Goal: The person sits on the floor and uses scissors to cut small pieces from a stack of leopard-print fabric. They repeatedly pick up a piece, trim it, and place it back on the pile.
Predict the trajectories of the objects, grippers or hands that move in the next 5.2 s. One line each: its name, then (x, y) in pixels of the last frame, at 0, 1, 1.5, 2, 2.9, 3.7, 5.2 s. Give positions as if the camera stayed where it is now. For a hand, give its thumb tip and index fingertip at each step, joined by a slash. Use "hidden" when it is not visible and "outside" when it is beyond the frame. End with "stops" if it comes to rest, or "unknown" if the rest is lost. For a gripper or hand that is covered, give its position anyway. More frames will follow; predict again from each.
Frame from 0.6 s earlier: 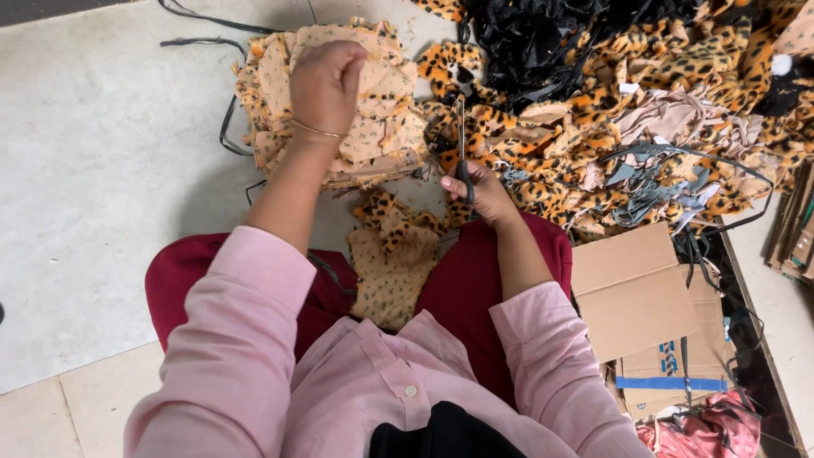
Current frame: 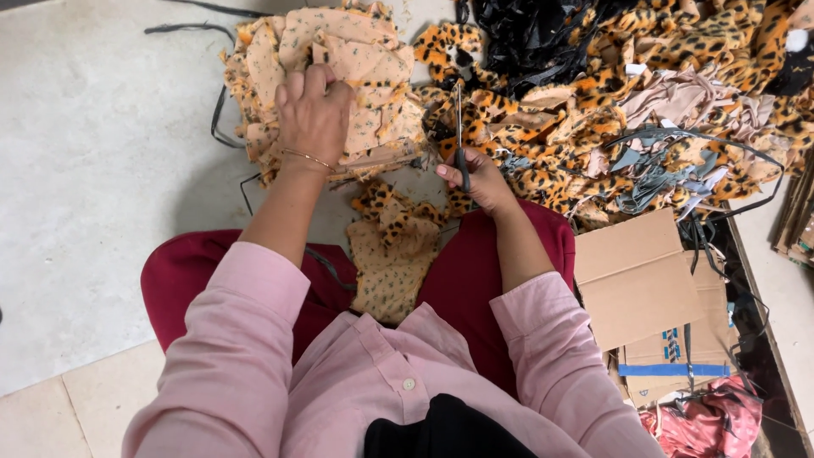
black-handled scissors: (460, 144) (530, 126) (497, 126) (491, 130) (462, 157) (352, 111) (319, 25)
small leopard-print fabric piece: hidden (502, 116) (490, 90) (480, 100) (418, 47) (307, 90) (233, 55)
left hand: (344, 92)/(342, 104) (489, 115)/(487, 123) (489, 89)/(478, 97) (478, 105)/(470, 114) (433, 49)/(428, 51) (330, 86)/(317, 72) (233, 70)/(211, 56)
right hand: (437, 169)/(449, 172) (507, 122)/(500, 140) (475, 134)/(473, 146) (466, 148)/(477, 157) (466, 186)/(443, 188) (334, 146)/(344, 146) (308, 65)/(310, 51)

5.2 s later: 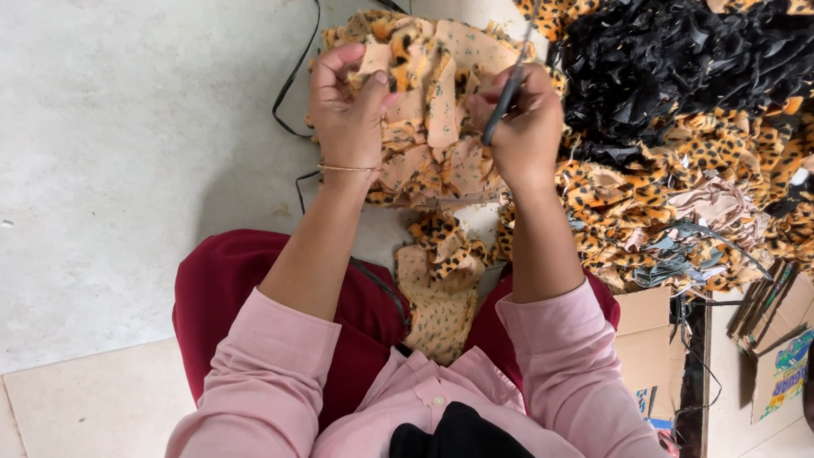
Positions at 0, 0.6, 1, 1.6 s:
black-handled scissors: (516, 73) (542, 82) (557, 124) (567, 136)
small leopard-print fabric piece: (389, 61) (454, 95) (489, 151) (487, 141)
left hand: (380, 76)/(363, 53) (442, 104)/(433, 84) (473, 150)/(491, 144) (469, 146)/(476, 141)
right hand: (473, 103)/(498, 99) (487, 103)/(507, 89) (508, 137)/(529, 127) (513, 145)/(536, 138)

